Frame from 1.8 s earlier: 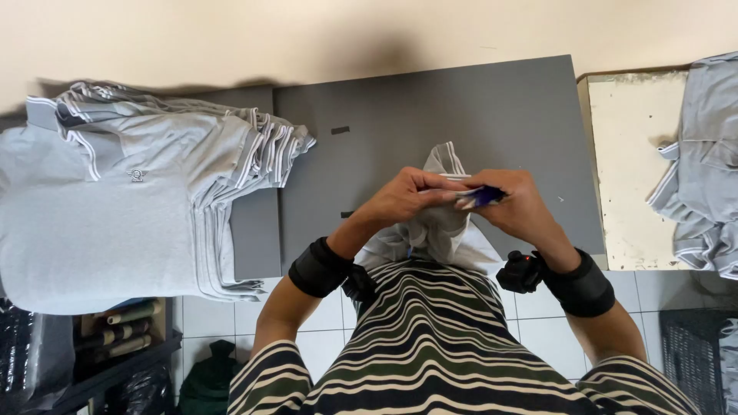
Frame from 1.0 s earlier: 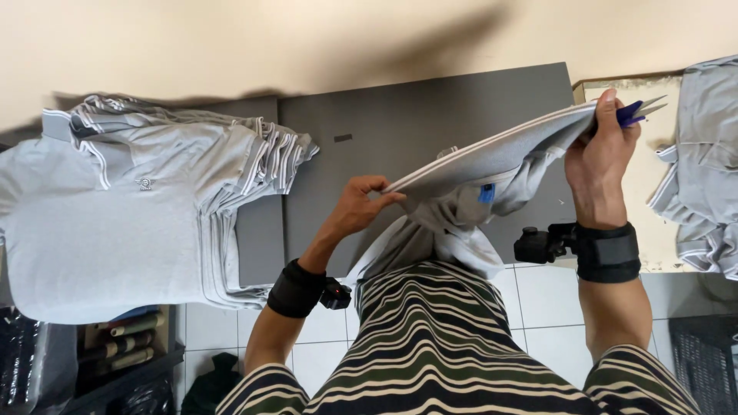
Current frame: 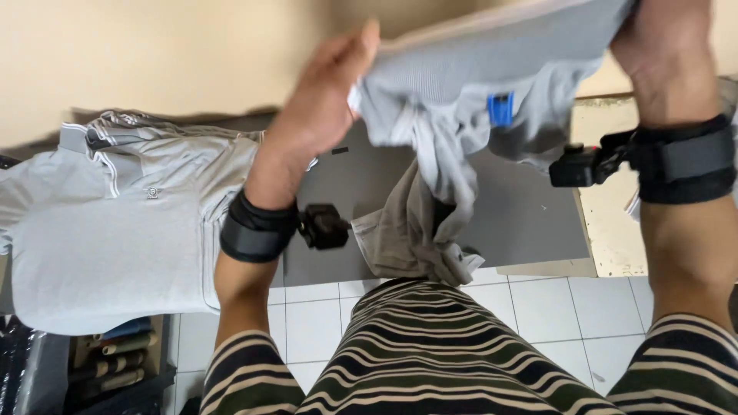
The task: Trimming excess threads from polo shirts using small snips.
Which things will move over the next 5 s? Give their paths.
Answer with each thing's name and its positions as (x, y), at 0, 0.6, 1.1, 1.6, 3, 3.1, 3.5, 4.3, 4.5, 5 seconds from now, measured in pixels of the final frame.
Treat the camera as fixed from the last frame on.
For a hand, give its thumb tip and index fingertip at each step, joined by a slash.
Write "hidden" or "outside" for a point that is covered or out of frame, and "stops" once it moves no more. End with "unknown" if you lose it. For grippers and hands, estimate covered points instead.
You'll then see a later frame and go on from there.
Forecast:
grey polo shirt: (450, 150) (447, 207) (443, 211) (461, 215) (445, 221) (443, 222) (446, 216) (451, 220) (448, 214) (453, 212)
blue thread snips: (551, 131) (460, 199) (482, 247) (514, 221) (476, 191) (475, 192) (460, 188) (480, 202) (504, 206) (528, 224)
left hand: (367, 31)/(387, 46) (401, 176)/(414, 169) (414, 180)/(427, 180) (443, 207)/(452, 196) (431, 179)/(438, 174) (432, 179)/(438, 174) (434, 182)/(441, 174) (448, 190)/(457, 181) (439, 186)/(441, 156) (431, 195)/(420, 153)
right hand: outside/(584, 2) (436, 205)/(449, 198) (464, 242)/(447, 227) (471, 207)/(472, 187) (469, 198)/(467, 181) (466, 201)/(469, 181) (451, 200)/(455, 177) (452, 198)/(455, 189) (478, 210)/(485, 218) (506, 223)/(492, 195)

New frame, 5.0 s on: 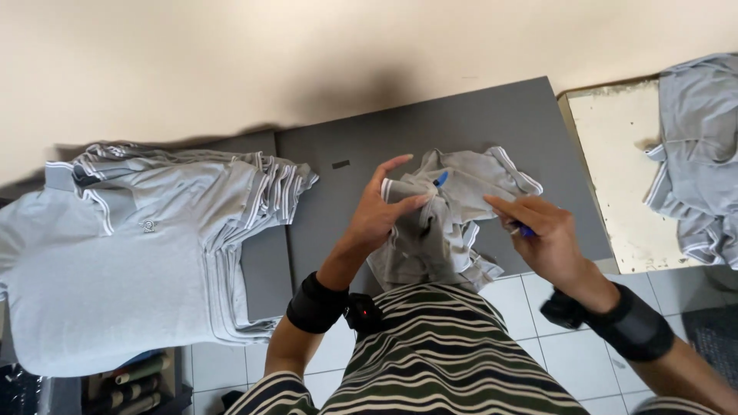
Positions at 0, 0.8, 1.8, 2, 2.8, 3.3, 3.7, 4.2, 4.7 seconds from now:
blue thread snips: (522, 229) (489, 215) (469, 226) (470, 224) (491, 229) (534, 311) (526, 259) (503, 248) (511, 269)
left hand: (424, 203)/(411, 159) (445, 224)/(427, 155) (447, 218)/(431, 157) (448, 217)/(430, 157) (449, 222)/(435, 161) (423, 205)/(412, 145) (428, 228)/(426, 143) (418, 211)/(409, 130) (401, 172)/(395, 110)
right hand: (500, 229)/(485, 201) (463, 221)/(464, 221) (459, 234)/(465, 218) (459, 231)/(466, 213) (467, 220)/(470, 200) (532, 310)/(537, 307) (489, 242)/(495, 222) (470, 243)/(475, 229) (476, 264)/(488, 248)

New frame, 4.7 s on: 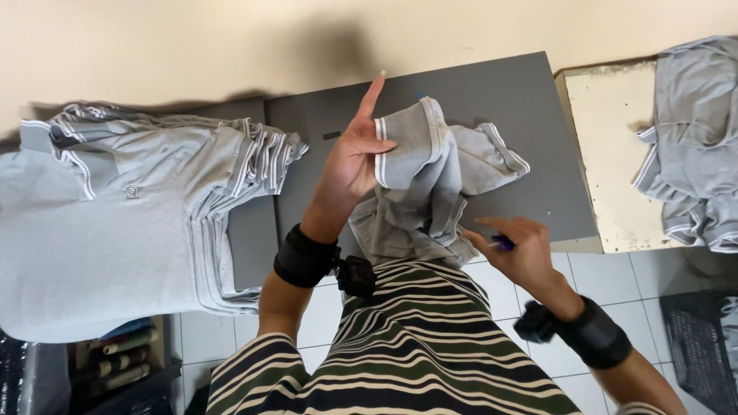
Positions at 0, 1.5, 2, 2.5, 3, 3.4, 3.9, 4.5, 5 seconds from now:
grey polo shirt: (429, 190) (437, 200) (434, 198) (430, 207) (429, 209) stops
blue thread snips: (502, 242) (528, 162) (534, 164) (500, 181) (495, 187) (496, 175) (536, 150) (489, 159) (490, 171)
left hand: (388, 143)/(382, 78) (432, 167)/(420, 162) (436, 161)/(444, 155) (438, 171)/(433, 123) (431, 169)/(428, 123) (431, 167)/(430, 123) (422, 160)/(415, 114) (457, 166)/(459, 160) (445, 154)/(438, 155)
right hand: (466, 238)/(479, 221) (486, 156)/(490, 158) (500, 134)/(505, 135) (462, 187)/(464, 187) (452, 192)/(448, 173) (455, 185)/(456, 183) (499, 146)/(491, 160) (470, 155)/(470, 146) (468, 189)/(462, 155)

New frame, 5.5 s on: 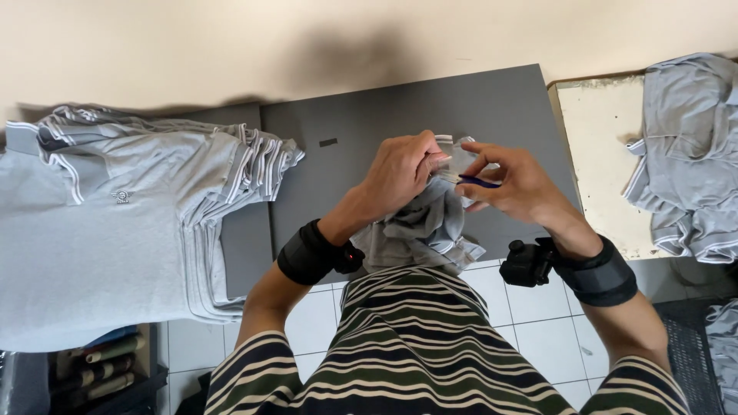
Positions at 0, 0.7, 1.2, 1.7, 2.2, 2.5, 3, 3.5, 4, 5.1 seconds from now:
grey polo shirt: (424, 213) (423, 213) (421, 205) (429, 201) (424, 180) (420, 209) (438, 180) (439, 169) (445, 171) (421, 199)
blue thread snips: (475, 181) (460, 170) (481, 172) (506, 157) (537, 110) (488, 154) (616, 77) (646, 49) (598, 51) (468, 196)
left hand: (444, 155)/(429, 156) (431, 154)/(433, 154) (325, 313)/(320, 276) (397, 193)/(401, 185) (369, 95)/(395, 109) (443, 190)/(460, 152) (391, 156)/(388, 150) (374, 117)/(397, 109) (401, 127)/(413, 134) (414, 151)/(416, 138)
right hand: (461, 185)/(465, 179) (450, 181)/(460, 175) (469, 182)/(480, 168) (497, 150)/(501, 133) (528, 125)/(514, 132) (443, 178)/(481, 163) (541, 85)/(585, 96) (578, 52)/(613, 75) (542, 66)/(581, 81) (433, 156)/(465, 185)

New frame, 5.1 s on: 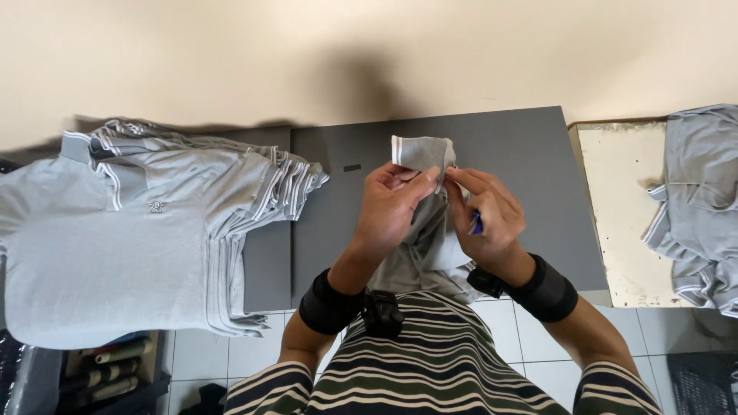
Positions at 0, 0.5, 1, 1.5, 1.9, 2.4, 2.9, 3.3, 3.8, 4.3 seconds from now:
grey polo shirt: (429, 219) (435, 219) (451, 228) (441, 227) (438, 225) (441, 225) (443, 221) (434, 216) (424, 218) (438, 219)
blue thread snips: (475, 222) (481, 209) (503, 191) (465, 208) (466, 206) (465, 203) (478, 216) (458, 216) (444, 212) (504, 179)
left hand: (428, 173)/(431, 160) (430, 168)/(435, 165) (436, 189)/(410, 130) (438, 193)/(444, 164) (433, 192)/(438, 159) (437, 195)/(441, 157) (430, 188)/(419, 142) (407, 182)/(406, 150) (387, 173)/(373, 147) (437, 214)/(422, 168)
right hand: (446, 180)/(473, 211) (451, 193)/(477, 213) (464, 188)/(486, 202) (454, 214)/(464, 201) (454, 210)/(464, 197) (452, 205)/(466, 189) (464, 214)/(472, 203) (430, 205)/(439, 196) (415, 216)/(420, 189) (475, 181)/(478, 184)

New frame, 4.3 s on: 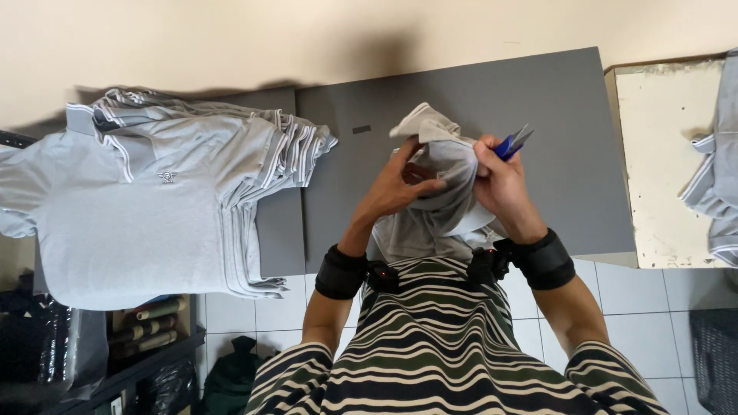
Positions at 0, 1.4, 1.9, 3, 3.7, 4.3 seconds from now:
grey polo shirt: (442, 190) (433, 197) (427, 198) (434, 202) stops
blue thread snips: (511, 144) (488, 222) (491, 213) (485, 164) (476, 187) (504, 147)
left hand: (441, 185)/(424, 136) (396, 130)/(411, 140) (394, 123)/(414, 136) (438, 193)/(427, 191) (435, 189)/(428, 198) (424, 185)/(424, 181)
right hand: (480, 148)/(484, 150) (439, 213)/(444, 202) (441, 196)/(449, 179) (446, 177)/(445, 167) (457, 184)/(456, 166) (472, 146)/(483, 156)

